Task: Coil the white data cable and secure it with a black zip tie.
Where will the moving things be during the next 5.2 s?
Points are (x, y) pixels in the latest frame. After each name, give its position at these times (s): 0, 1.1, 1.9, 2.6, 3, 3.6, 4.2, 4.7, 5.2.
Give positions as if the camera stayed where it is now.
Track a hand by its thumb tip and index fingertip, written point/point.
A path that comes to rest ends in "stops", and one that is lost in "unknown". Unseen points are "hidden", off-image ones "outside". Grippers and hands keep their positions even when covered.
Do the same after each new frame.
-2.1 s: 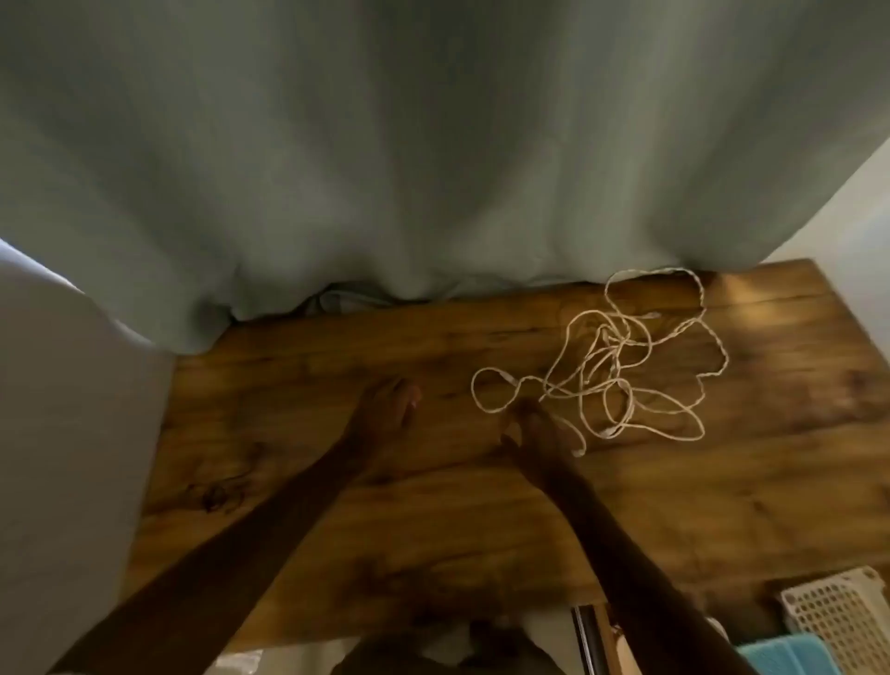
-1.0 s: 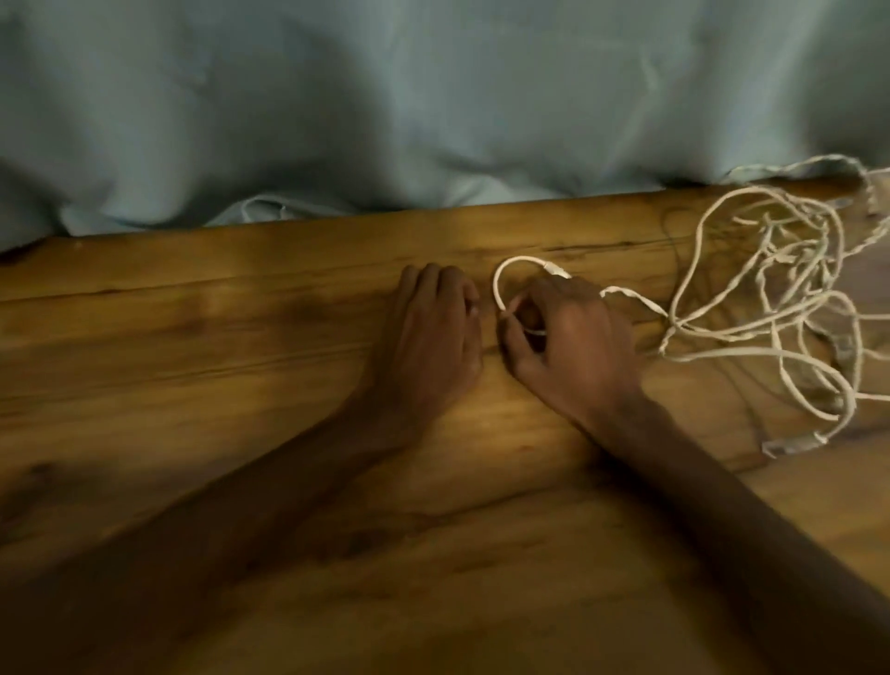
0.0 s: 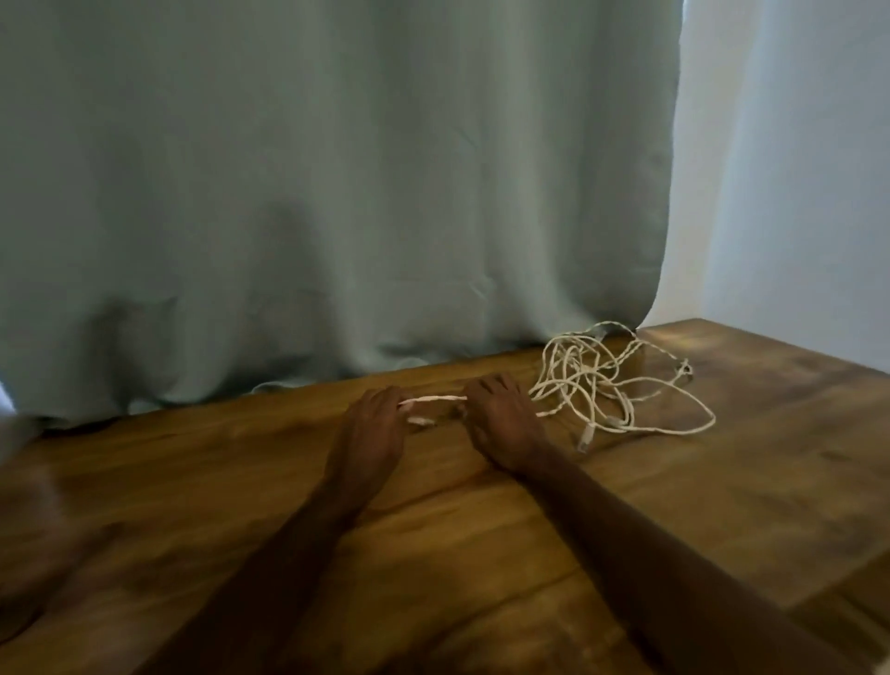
white twisted data cable: (535, 392) (457, 390) (450, 369) (386, 377) (440, 383) (439, 379) (367, 371) (431, 393) (423, 393)
left hand: (404, 403)/(408, 404) (410, 391)/(407, 393) (459, 373)/(453, 378) (333, 352)/(340, 350) (454, 373)/(449, 390) (437, 369)/(445, 370) (341, 349)/(340, 348) (463, 402)/(465, 388) (450, 392)/(450, 384)
right hand: (468, 414)/(469, 404) (450, 378)/(464, 384) (449, 386)/(455, 400) (507, 378)/(530, 397) (444, 401)/(459, 406) (458, 409)/(461, 413) (482, 386)/(497, 394) (447, 409)/(440, 392) (440, 392)/(446, 364)

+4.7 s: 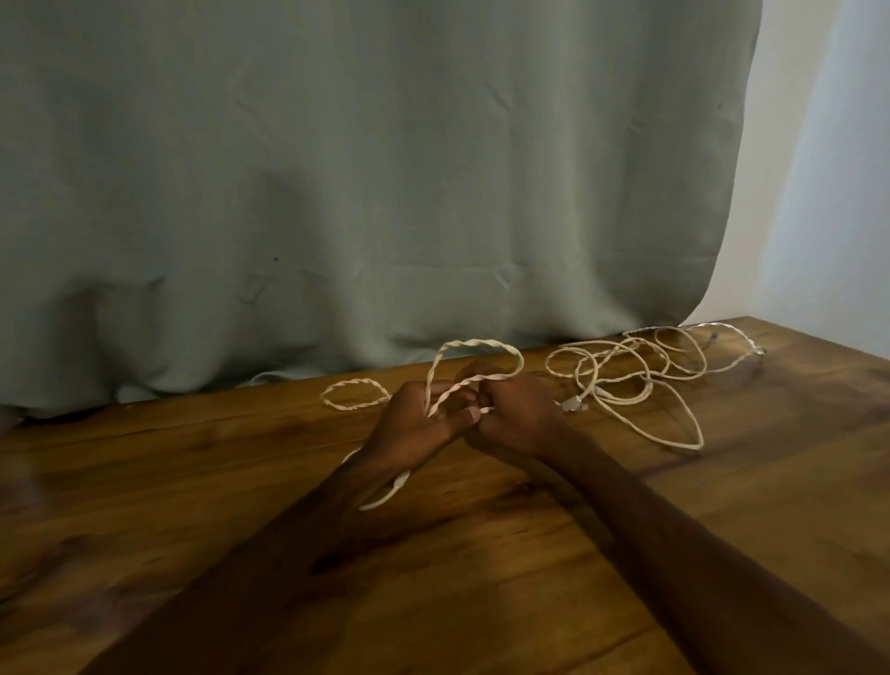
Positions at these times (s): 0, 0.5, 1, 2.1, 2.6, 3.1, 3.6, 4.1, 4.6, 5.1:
white twisted data cable: (445, 394) (434, 395) (355, 329) (403, 385) (414, 372) (413, 371) (410, 368) (411, 393) (415, 405) (438, 406)
left hand: (481, 410)/(484, 393) (466, 398)/(466, 388) (370, 322)/(371, 324) (401, 331)/(425, 355) (387, 378)/(368, 368) (355, 355)/(351, 367) (329, 307)/(348, 321) (355, 310)/(382, 314) (389, 318)/(388, 353) (385, 334)/(415, 355)
right hand: (462, 416)/(455, 396) (454, 398)/(463, 365) (522, 383)/(534, 403) (455, 356)/(437, 362) (473, 342)/(457, 354) (487, 340)/(470, 348) (459, 346)/(489, 399) (442, 343)/(451, 371) (427, 329)/(420, 340) (456, 328)/(451, 335)

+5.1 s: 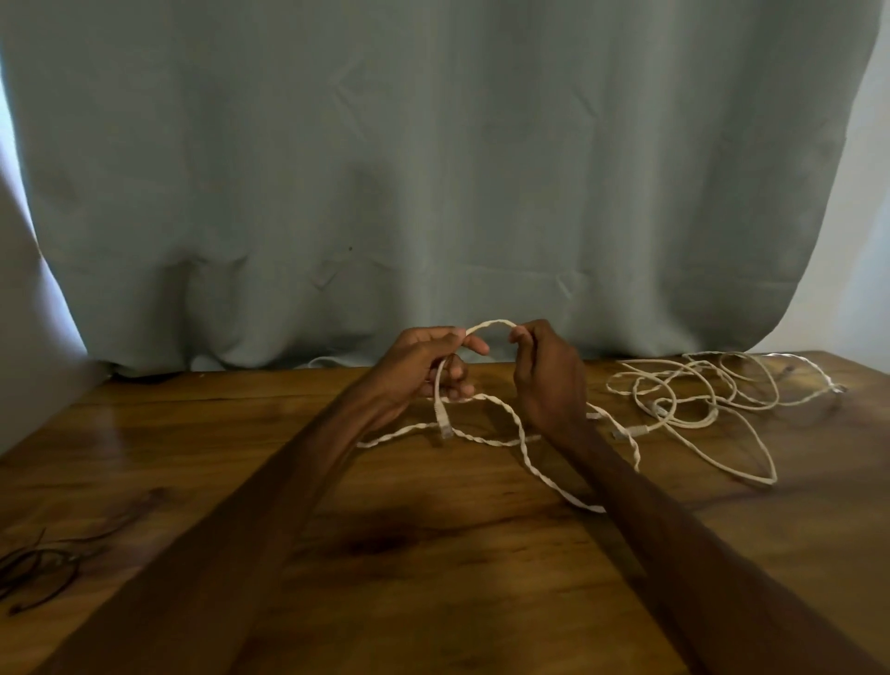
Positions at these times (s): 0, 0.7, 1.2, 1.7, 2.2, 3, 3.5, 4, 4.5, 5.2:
white twisted data cable: (501, 406) (507, 414) (519, 430) (496, 443) (473, 425) (478, 416) (479, 401) (482, 398) (463, 405) (459, 457)
left hand: (458, 330)/(485, 353) (457, 318)/(471, 335) (486, 323)/(517, 329) (494, 357)/(508, 327) (450, 363)/(456, 336) (474, 362)/(494, 359) (501, 342)/(489, 385) (509, 323)/(538, 313) (475, 319)/(474, 303) (443, 321)/(436, 298)
right hand: (525, 331)/(517, 338) (540, 335)/(523, 340) (519, 324)/(503, 328) (488, 383)/(484, 387) (464, 402)/(469, 424) (477, 388)/(470, 401) (510, 357)/(502, 359) (485, 389)/(484, 379) (478, 381)/(467, 400) (476, 363)/(449, 384)

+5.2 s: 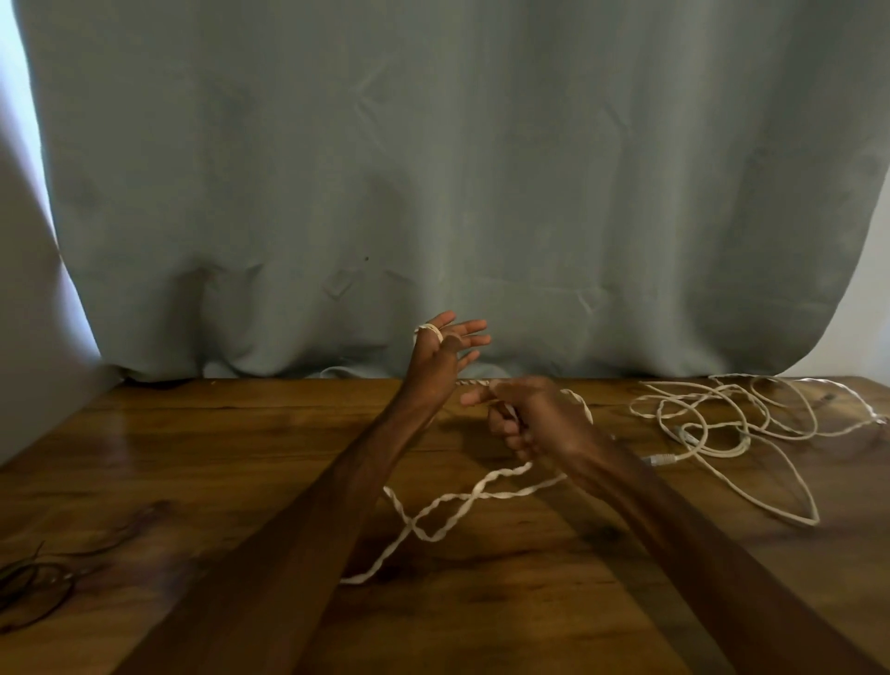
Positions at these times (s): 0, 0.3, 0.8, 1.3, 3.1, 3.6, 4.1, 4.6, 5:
white twisted data cable: (473, 480) (470, 481) (448, 477) (475, 443) hidden (519, 375) (560, 363) (580, 387) (454, 415)
left hand: (460, 336)/(453, 312) (440, 336)/(435, 322) (441, 340)/(441, 326) (508, 359)/(502, 349) unknown
right hand: (494, 382)/(464, 403) (484, 408)/(465, 434) (465, 416)/(458, 443) (518, 381)/(484, 383) unknown

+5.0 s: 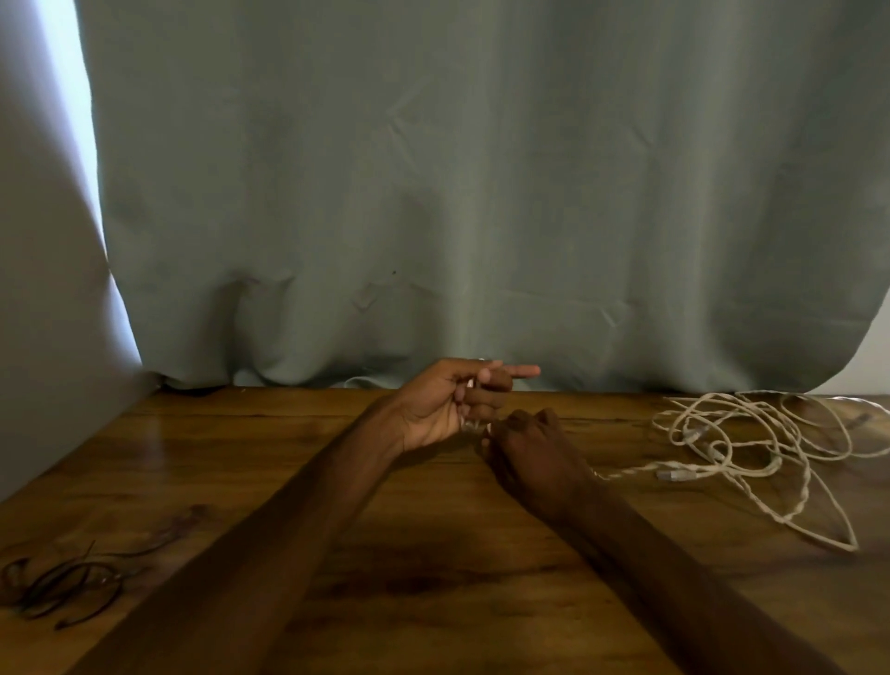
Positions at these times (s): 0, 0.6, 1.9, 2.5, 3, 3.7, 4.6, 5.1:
white twisted data cable: (480, 427) (466, 408) (498, 431) (519, 412) (497, 407) (450, 390) (520, 406) (514, 429)
left hand: (502, 373)/(536, 376) (474, 367)/(485, 354) (514, 406)/(539, 423) (545, 397)/(549, 418) (521, 388)/(546, 398) (459, 361)/(474, 361) (546, 370)/(525, 418) (557, 387)/(534, 409)
right hand: (485, 442)/(489, 446) (462, 458)/(482, 486) (536, 399)/(527, 388) (547, 421)/(525, 421) (501, 446)/(497, 452) (475, 438)/(463, 459) (555, 376)/(545, 380) (560, 387)/(545, 399)

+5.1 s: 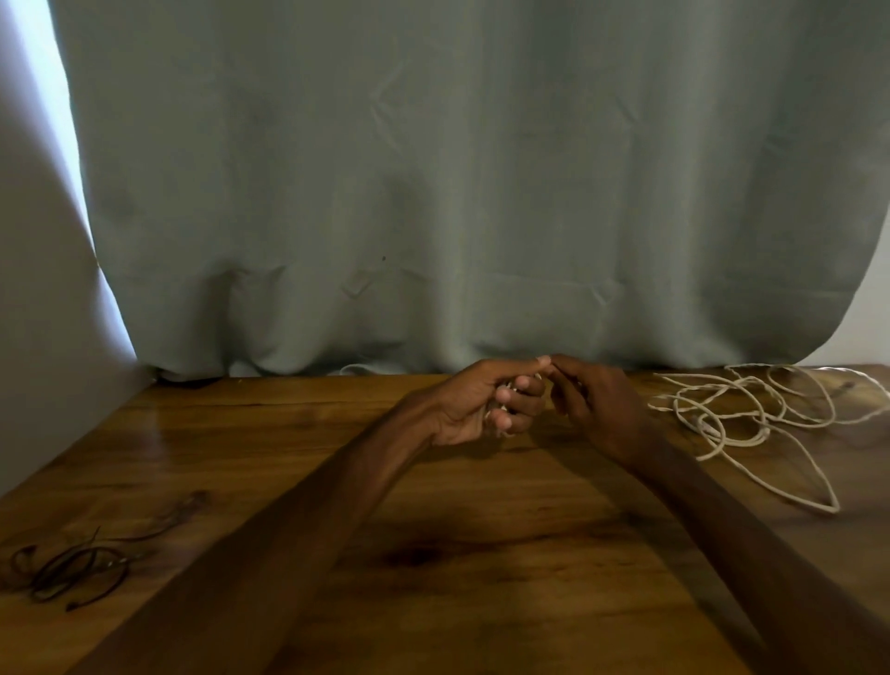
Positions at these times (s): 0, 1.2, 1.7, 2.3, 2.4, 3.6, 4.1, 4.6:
white twisted data cable: (505, 406) (496, 403) (545, 451) (504, 400) (503, 396) (486, 385) (527, 379) (494, 364)
left hand: (546, 363)/(524, 385) (527, 349)/(531, 356) (588, 395)/(557, 413) (533, 348)/(519, 360) (530, 344)/(527, 356) (497, 350)/(502, 388) (567, 329)/(547, 369) (496, 307)/(502, 318)
right hand: (549, 364)/(535, 377) (512, 401)/(503, 425) (559, 383)/(570, 373) (515, 411)/(498, 414) (507, 421)/(502, 441) (515, 369)/(507, 386) (557, 360)/(535, 365) (487, 412)/(486, 425)

